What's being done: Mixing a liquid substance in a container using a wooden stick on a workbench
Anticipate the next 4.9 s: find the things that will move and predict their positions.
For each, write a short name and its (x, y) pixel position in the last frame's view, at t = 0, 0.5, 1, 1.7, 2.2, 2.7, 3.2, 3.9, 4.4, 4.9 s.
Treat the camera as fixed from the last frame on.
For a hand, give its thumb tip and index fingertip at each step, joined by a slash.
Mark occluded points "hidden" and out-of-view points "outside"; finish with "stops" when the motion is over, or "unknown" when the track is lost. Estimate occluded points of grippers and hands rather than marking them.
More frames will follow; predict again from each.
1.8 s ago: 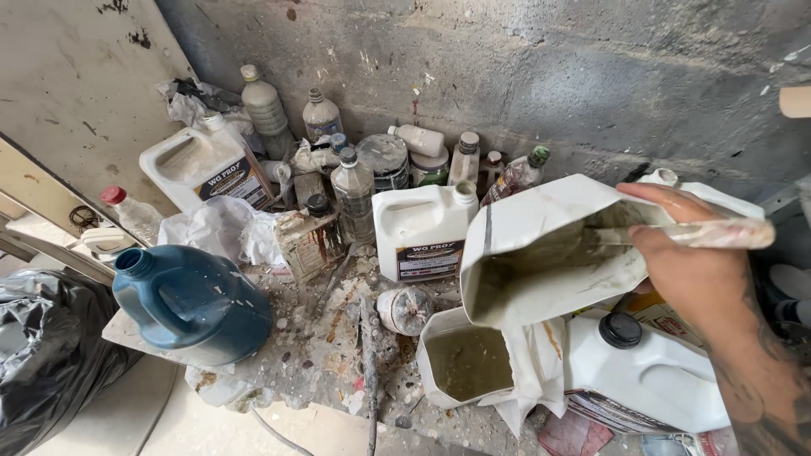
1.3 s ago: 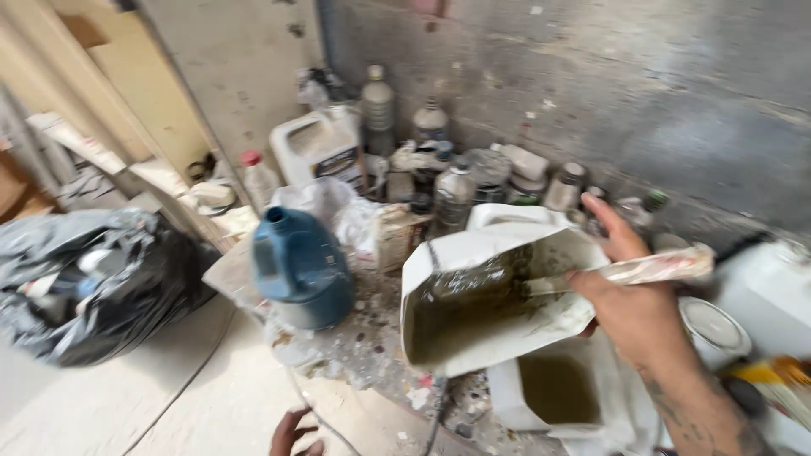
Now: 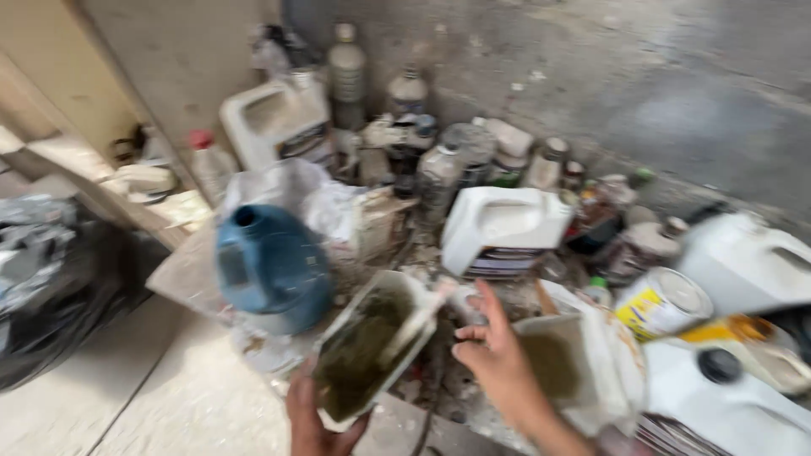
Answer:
cut-open white plastic mixing jug: (367, 348) (361, 336) (363, 337) (366, 335) (372, 335) (368, 341) (368, 341) (368, 341) (371, 342) (387, 342)
wooden stirring stick: (416, 324) (389, 296) (390, 298) (393, 299) (392, 303) (382, 328) (379, 339) (377, 342) (382, 333) (392, 302)
cut-open white jug draped with stained cloth: (564, 361) (553, 364) (554, 364) (598, 365) (535, 262) (441, 232) (435, 225) (434, 220) (441, 215) (478, 231)
left hand: (371, 411)/(313, 362) (385, 397)/(317, 358) (378, 393)/(308, 358) (376, 393)/(310, 362) (381, 399)/(314, 357) (381, 398)/(315, 354) (380, 396)/(307, 363) (380, 397)/(307, 363) (385, 411)/(305, 350) (389, 406)/(336, 341)
right hand: (460, 347)/(476, 290) (636, 362)/(656, 348) (628, 378)/(618, 362) (685, 407)/(685, 386) (632, 308)/(655, 275) (518, 270)/(535, 225) (513, 265)/(529, 216) (517, 263)/(541, 208) (527, 261)/(553, 218) (548, 286)/(566, 259)

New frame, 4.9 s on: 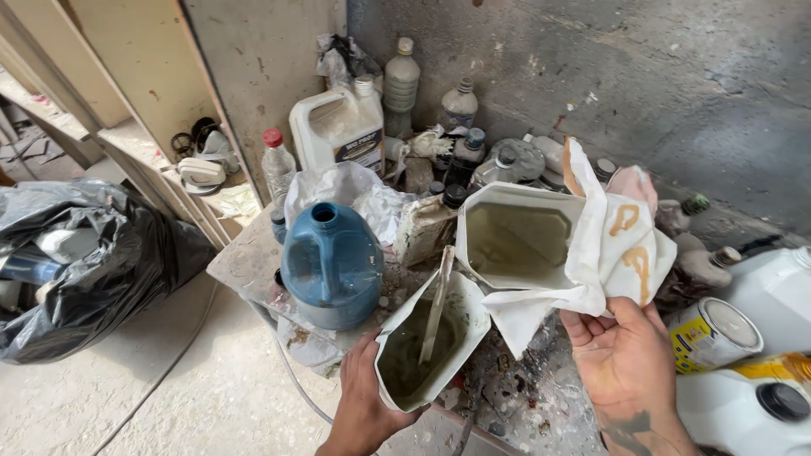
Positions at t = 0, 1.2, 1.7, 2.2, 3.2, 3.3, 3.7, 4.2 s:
cut-open white plastic mixing jug: (431, 342) (438, 345) (435, 350) (433, 355) (439, 368) stops
wooden stirring stick: (437, 304) (479, 317) (474, 323) (470, 329) (444, 368) (424, 390) (469, 383) (429, 398)
cut-open white jug draped with stained cloth: (530, 241) (616, 384) (617, 394) stops
right hand: (603, 298)/(622, 274) (710, 446)/(670, 430) outside unknown

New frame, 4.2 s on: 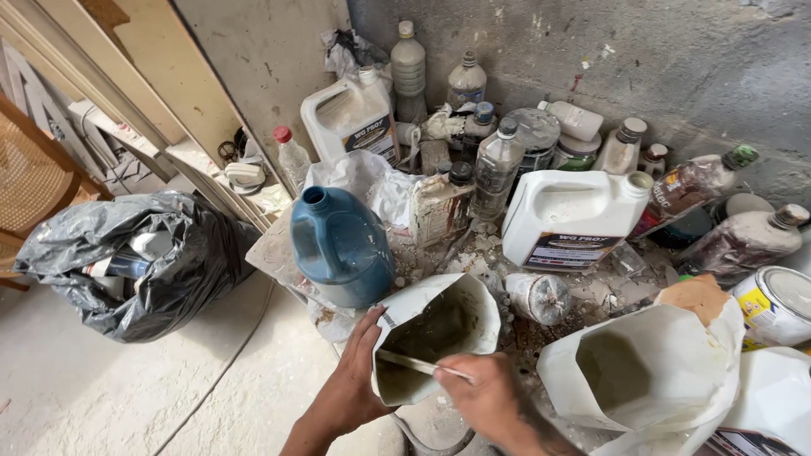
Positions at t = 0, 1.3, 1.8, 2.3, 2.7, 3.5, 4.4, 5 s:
cut-open white plastic mixing jug: (435, 338) (438, 330) (439, 331) (436, 328) (435, 323) (441, 319) (430, 311) (421, 306)
wooden stirring stick: (424, 366) (456, 348) (437, 358) (459, 328) (458, 313) (466, 310) (463, 297) (448, 286)
left hand: (412, 407)/(383, 324) (416, 398)/(387, 320) (416, 400)/(389, 327) (414, 391)/(388, 323) (414, 391)/(386, 318) (421, 382)/(394, 318) (424, 376)/(393, 316) (421, 365)/(388, 309)
right hand: (442, 375)/(440, 368) (462, 362)/(459, 358) (455, 366)/(455, 383) (474, 348)/(477, 352) (468, 336)/(464, 335) (482, 331)/(482, 340) (469, 303)/(465, 299) (474, 289)/(468, 284)

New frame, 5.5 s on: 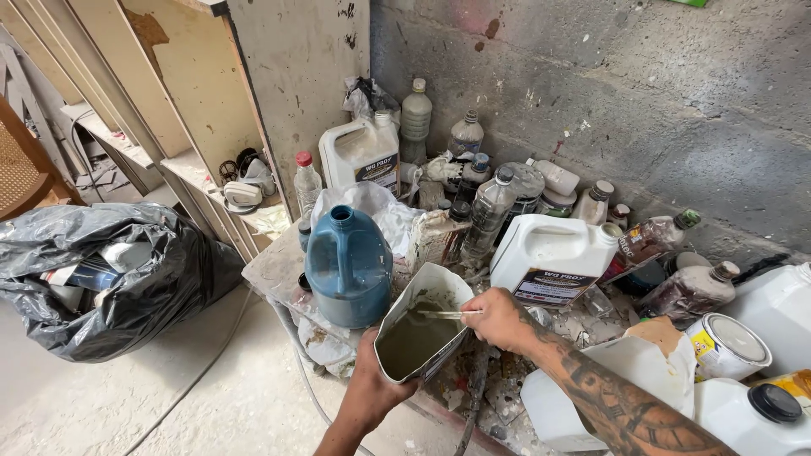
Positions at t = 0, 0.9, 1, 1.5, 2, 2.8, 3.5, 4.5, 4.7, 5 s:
cut-open white plastic mixing jug: (423, 324) (421, 321) (421, 319) (436, 345) (441, 358) (452, 351) (455, 348) (440, 348) (442, 354) (440, 355)
wooden stirring stick: (451, 314) (429, 322) (412, 339) (457, 333) (440, 397) (447, 388) (445, 384) (471, 333) (464, 358) (470, 340)
left hand: (420, 382)/(387, 329) (417, 380)/(388, 325) (416, 378)/(387, 325) (415, 405)/(391, 349) (409, 406)/(396, 354) (414, 413)/(414, 345) (410, 404)/(411, 336) (411, 414)/(398, 347) (422, 416)/(401, 356) (423, 423)/(398, 358)
right hand: (461, 320)/(458, 318) (433, 331)/(457, 349) (420, 348)/(441, 369) (472, 354)/(468, 352) (450, 403)/(447, 398) (457, 395)/(455, 398) (453, 387)/(455, 399) (479, 360)/(477, 353) (473, 377)/(475, 389) (479, 369)/(472, 354)

